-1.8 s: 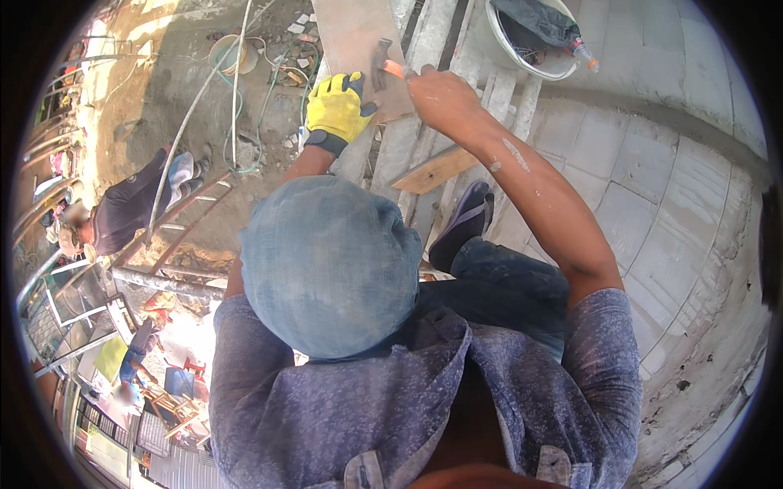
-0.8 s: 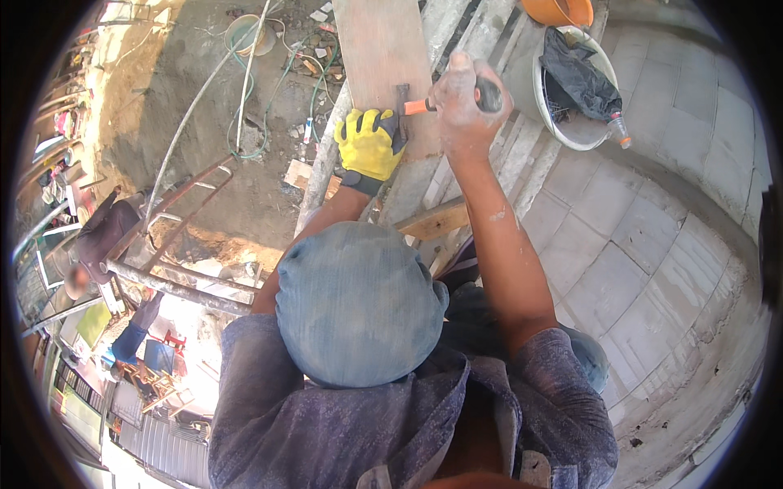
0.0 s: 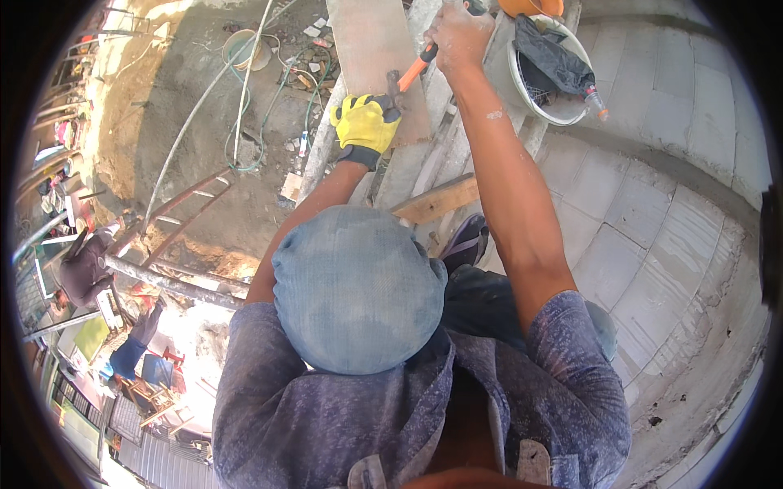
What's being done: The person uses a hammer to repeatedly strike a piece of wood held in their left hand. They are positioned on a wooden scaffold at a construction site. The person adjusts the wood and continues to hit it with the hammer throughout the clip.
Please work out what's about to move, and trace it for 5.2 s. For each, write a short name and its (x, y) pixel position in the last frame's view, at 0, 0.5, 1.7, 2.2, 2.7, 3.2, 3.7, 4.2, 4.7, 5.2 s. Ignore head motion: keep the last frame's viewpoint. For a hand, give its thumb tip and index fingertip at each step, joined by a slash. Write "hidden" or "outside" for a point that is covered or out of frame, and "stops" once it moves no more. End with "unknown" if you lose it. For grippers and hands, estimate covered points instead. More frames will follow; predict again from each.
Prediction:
claw hammer with orange and black handle: (423, 60) (489, 115) (504, 136) stops
rectangular plywood board: (377, 59) (388, 65) (416, 25) outside hidden hidden hidden outside outside outside
left hand: (401, 118)/(386, 104) (372, 138)/(379, 137) (328, 99)/(333, 106) outside outside unknown
right hand: outside/(447, 12) (554, 142)/(531, 134) (407, 112)/(427, 92) outside unknown

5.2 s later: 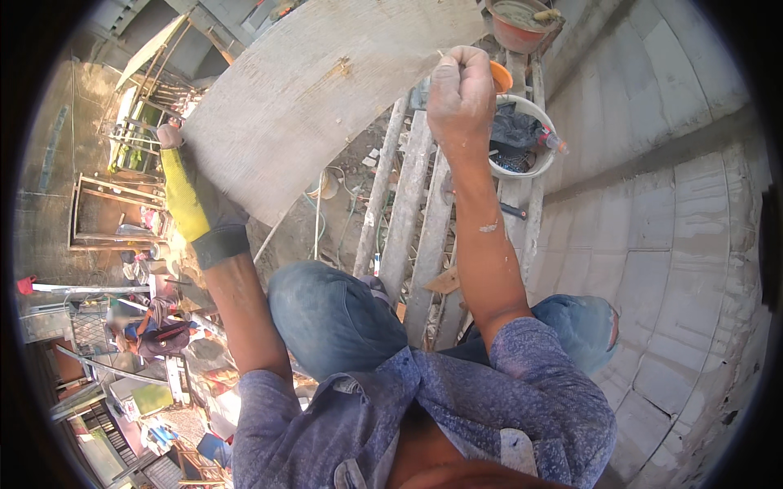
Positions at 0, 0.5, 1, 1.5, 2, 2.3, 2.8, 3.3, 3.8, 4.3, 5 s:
rectangular plywood board: (324, 88) (325, 83) (334, 87) (296, 107) (218, 192) (241, 188) (251, 135) (271, 96) (286, 106) (317, 77) (336, 145)
short brown wooden block: (445, 281) (445, 281) (445, 281) (445, 281) (445, 281) (445, 281) (445, 281) (445, 281) (453, 277) (307, 40) (295, 125)
left hand: (163, 127)/(197, 116) (149, 143)/(195, 114) (168, 137)/(191, 122) (120, 205)/(140, 177) (105, 178)/(119, 171) (114, 175)/(125, 171) (134, 161)/(148, 151) (250, 103)/(257, 94) (255, 109)/(260, 97) (300, 68)/(307, 65) (295, 81)/(313, 79)
right hand: (425, 67)/(433, 73) (359, 77)/(362, 57) (372, 70)/(391, 66) (470, 69)/(479, 39) (326, 243)/(293, 209) (319, 236)/(288, 193) (324, 161)/(339, 130) (376, 184)/(342, 152) (475, 285)/(459, 262) (402, 49)/(403, 35) (361, 95)/(365, 83)

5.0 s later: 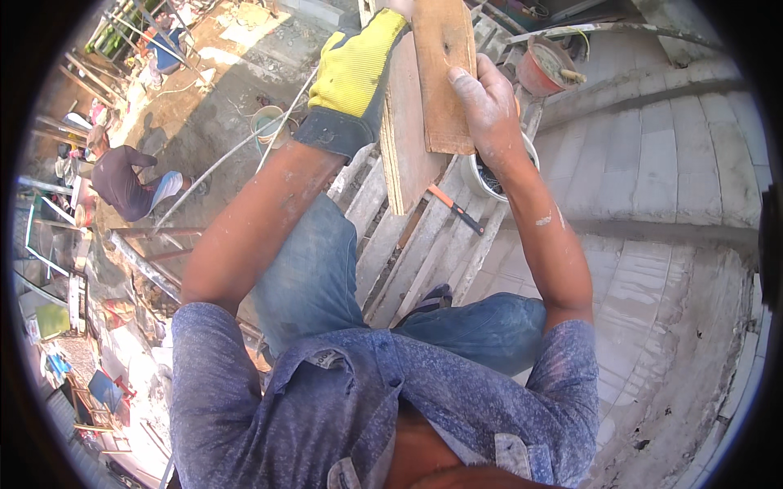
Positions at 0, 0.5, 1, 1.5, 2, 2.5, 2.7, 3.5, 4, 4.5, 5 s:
rectangular plywood board: (406, 104) (405, 28) (375, 39) (391, 46) outside (407, 6) (409, 5) (418, 98) (384, 54) (383, 80) (384, 157)
short brown wooden block: (445, 71) (456, 36) (486, 49) (472, 67) (527, 22) (534, 31) (532, 26) (489, 119) (473, 52) hidden hidden
left hand: (417, 24)/(416, 31) outside/(412, 4) (397, 19)/(427, 21) (419, 14)/(445, 6) (349, 24)/outside (370, 24)/(402, 2) (377, 24)/(405, 3) (407, 8)/(440, 9) (343, 2)/outside (367, 87)/(374, 63) (370, 176)/(375, 157)
right hand: (453, 73)/(448, 62) (444, 61)/(424, 50) (445, 46)/(434, 39) (431, 15)/(431, 24) (448, 44)/(475, 39) (453, 55)/(486, 42) (452, 53)/(486, 44) (458, 35)/(484, 29) (442, 20)/outside (386, 100)/(381, 98) (376, 186)/(374, 181)

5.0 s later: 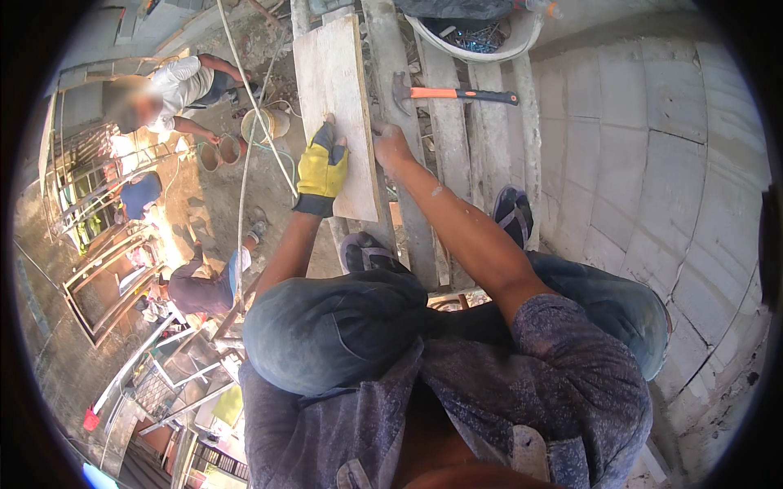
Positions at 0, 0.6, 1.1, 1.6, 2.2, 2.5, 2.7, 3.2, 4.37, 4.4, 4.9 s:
rectangular plywood board: (335, 110) (348, 112) (353, 106) (330, 119) (330, 119) (330, 119) (330, 119) (330, 119) (346, 116) (346, 117) (338, 120)
left hand: (339, 142)/(328, 118) (363, 136)/(350, 118) (368, 135)/(353, 115) (273, 130)/(338, 100) (287, 129)/(330, 113) (300, 127)/(337, 116) (303, 127)/(337, 118) (333, 128)/(328, 117) (324, 110)/(328, 115) (323, 112)/(327, 117) (319, 108)/(321, 111)
right hand: (360, 135)/(357, 129) (383, 128)/(387, 125) (420, 91)/(418, 84) (341, 128)/(329, 119) (345, 125)/(334, 126) (357, 130)/(347, 125) (358, 133)/(349, 128) (357, 126)/(356, 115) (356, 105)/(358, 100) (357, 106)/(358, 101) (348, 111)/(359, 108)

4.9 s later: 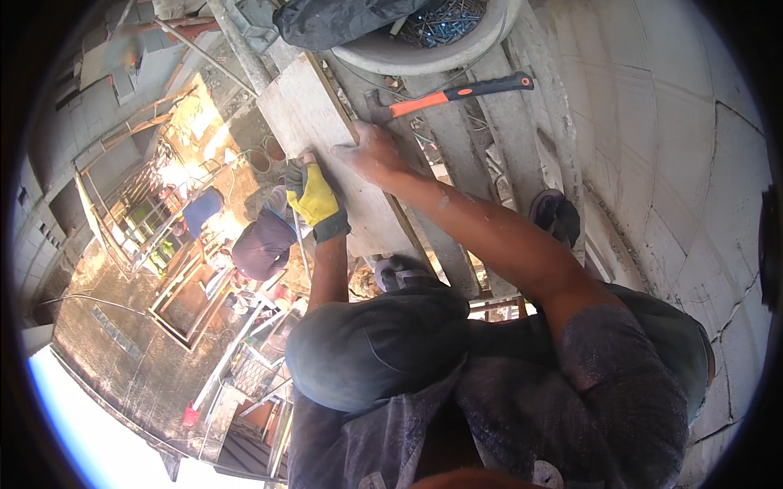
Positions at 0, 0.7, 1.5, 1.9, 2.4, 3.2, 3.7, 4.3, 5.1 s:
claw hammer with orange and black handle: (444, 97) (444, 97) (452, 86) (474, 98) (347, 170) (362, 140) (330, 165) (362, 173) (343, 172)
rectangular plywood board: (333, 153) (331, 158) (341, 131) (341, 126) (351, 135) (351, 130) (351, 144) (361, 143) (367, 147)
left hand: (306, 153)/(311, 152) (312, 159)/(317, 156) (344, 138)/(333, 129) (348, 136)/(337, 125) (343, 136)/(330, 125) (347, 134)/(332, 124) (341, 154)/(328, 146) stops
right hand: (337, 145)/(352, 129) (333, 148)/(345, 132) (459, 91)/(453, 71) (484, 106)/(492, 95) (373, 181)/(374, 153) (389, 142)/(404, 125) (363, 169)/(376, 144) (378, 177)/(389, 150) (366, 162)/(382, 143)

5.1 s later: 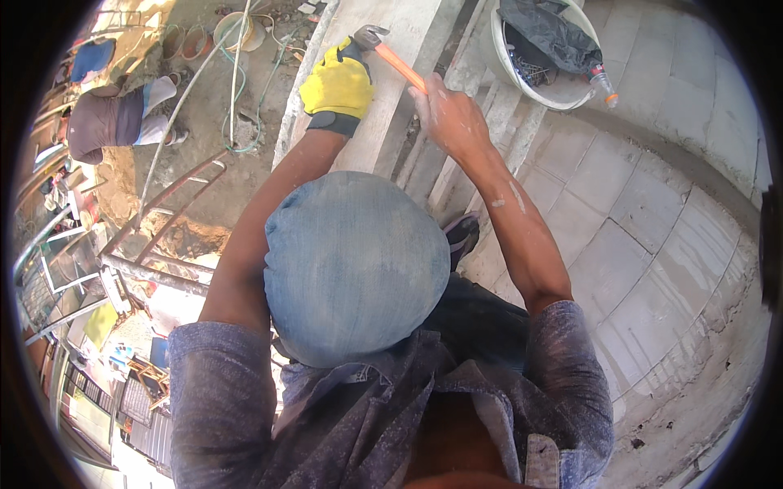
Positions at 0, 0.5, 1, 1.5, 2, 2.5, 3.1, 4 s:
claw hammer with orange and black handle: (410, 75) (425, 78) (463, 114) (476, 148) (476, 148) (476, 148) (476, 148) hidden
rectangular plywood board: (377, 79) (383, 76) (363, 70) hidden hidden hidden hidden hidden
left hand: (356, 66)/(350, 47) (364, 67)/(354, 48) (323, 63)/(317, 73) unknown
right hand: (417, 86)/(436, 87) (425, 88)/(443, 92) (449, 118)/(459, 125) (498, 19)/(501, 13) unknown

